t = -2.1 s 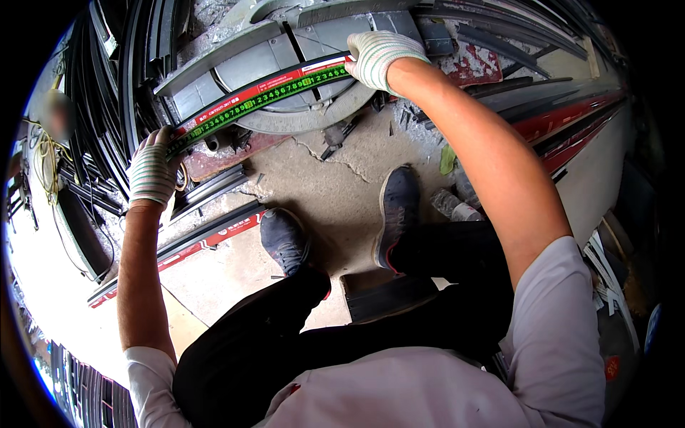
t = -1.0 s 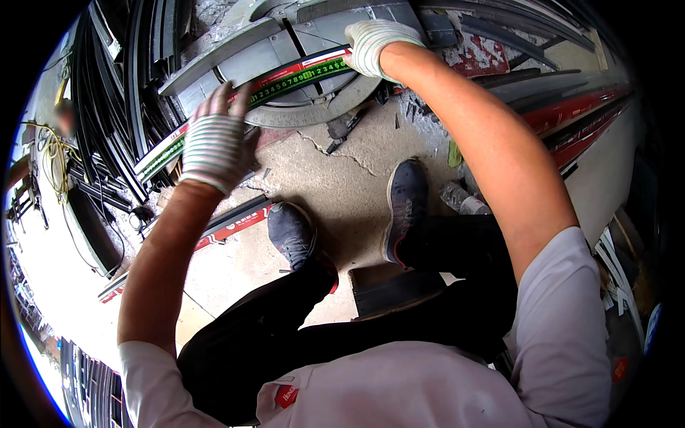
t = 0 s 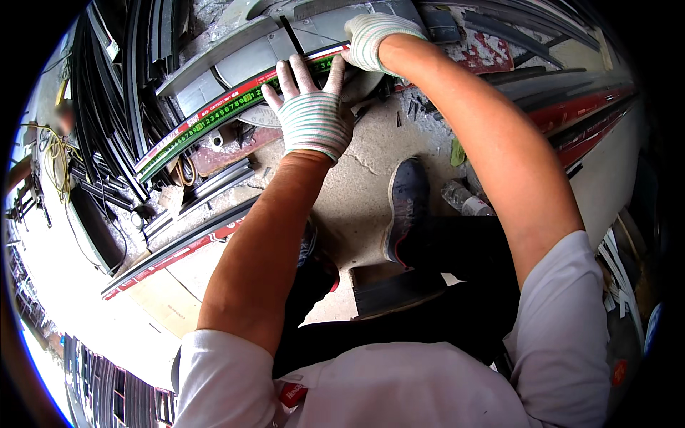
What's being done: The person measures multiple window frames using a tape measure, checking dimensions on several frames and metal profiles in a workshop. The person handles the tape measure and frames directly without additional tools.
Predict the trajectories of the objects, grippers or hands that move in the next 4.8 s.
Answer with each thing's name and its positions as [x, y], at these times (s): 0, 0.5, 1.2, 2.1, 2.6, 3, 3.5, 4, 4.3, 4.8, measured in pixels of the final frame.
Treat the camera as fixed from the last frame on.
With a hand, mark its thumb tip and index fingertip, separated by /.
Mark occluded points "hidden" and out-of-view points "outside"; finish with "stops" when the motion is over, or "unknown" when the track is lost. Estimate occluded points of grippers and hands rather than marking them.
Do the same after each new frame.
right hand: [346, 53]/[354, 35] [352, 50]/[373, 41] [379, 43]/[393, 35] [393, 63]/[396, 39] [389, 67]/[402, 34] [394, 69]/[403, 48] [387, 76]/[398, 44] [398, 61]/[397, 35] [399, 56]/[395, 35] [385, 54]/[384, 34]

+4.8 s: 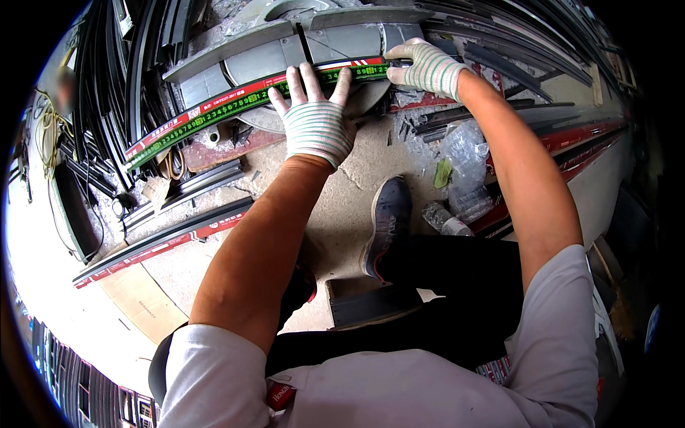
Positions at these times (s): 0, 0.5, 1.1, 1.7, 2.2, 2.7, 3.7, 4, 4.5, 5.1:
tape measure with green blade: [262, 97] [259, 98] [259, 96] [261, 94] [253, 94] [242, 94] [248, 83] [259, 59] [262, 59] [203, 82]
short metal profile with red film: [246, 90] [243, 91] [243, 91] [244, 91] [250, 107] [239, 107] [246, 100] [246, 95] [235, 101] [237, 99]
left hand: [346, 117]/[346, 70] [343, 118]/[348, 68] [338, 115]/[347, 66] [339, 113]/[342, 67] [350, 107]/[340, 65] [346, 105]/[330, 61] [333, 109]/[322, 59] [331, 109]/[321, 65] [265, 97]/[269, 65] [187, 128]/[185, 106]
right hand: [388, 75]/[389, 56] [389, 66]/[395, 56] [387, 66]/[393, 55] [389, 65]/[395, 56] [397, 64]/[401, 55] [400, 65]/[402, 53] [397, 61]/[398, 48] [401, 50]/[406, 38] [399, 54]/[401, 30] [406, 60]/[417, 42]

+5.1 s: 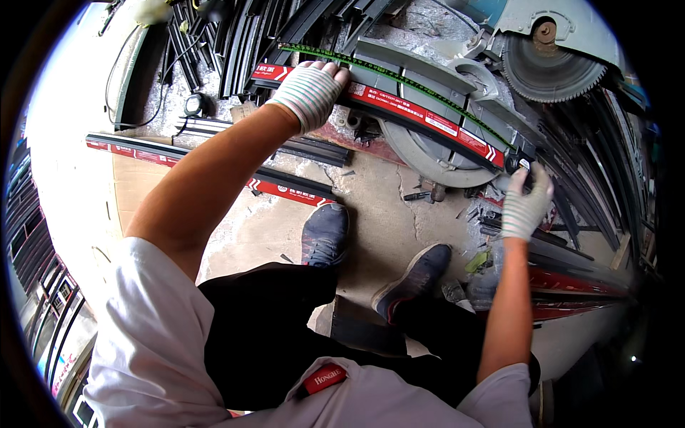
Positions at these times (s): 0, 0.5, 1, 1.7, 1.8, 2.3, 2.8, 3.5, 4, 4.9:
short metal profile with red film: [391, 105] [432, 149] [491, 44] [448, 50] [459, 64] [392, 111] [392, 114] [385, 129] stops
dark metal profile with red film on one side: hidden hidden hidden hidden hidden [300, 28] [300, 28] outside outside outside
left hand: [332, 91]/[345, 72] [360, 131]/[370, 108] [445, 90]/[436, 40] [402, 91]/[394, 51] [386, 92]/[381, 53] [326, 92]/[328, 81] [341, 98]/[340, 91] [270, 80]/[249, 70] [283, 69]/[269, 74] [291, 61]/[294, 70]
right hand: [520, 172]/[534, 165] [541, 181]/[518, 150] unknown

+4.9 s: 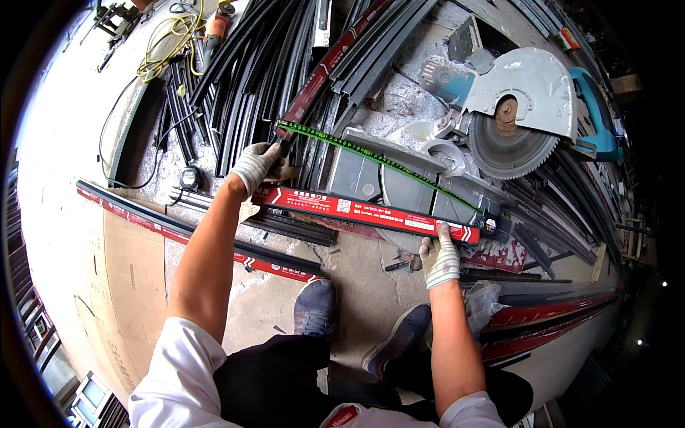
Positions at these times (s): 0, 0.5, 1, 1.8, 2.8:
short metal profile with red film: [364, 212] [364, 211] [366, 213] [369, 196] [371, 192]
left hand: [280, 145]/[283, 153] [280, 142]/[282, 150] [269, 169]/[274, 176] [273, 148]/[277, 153] [229, 199]/[239, 204]
right hand: [445, 222]/[438, 227] [444, 222]/[437, 227] [442, 222]/[435, 226] [445, 213]/[431, 227] [411, 320]/[421, 320]

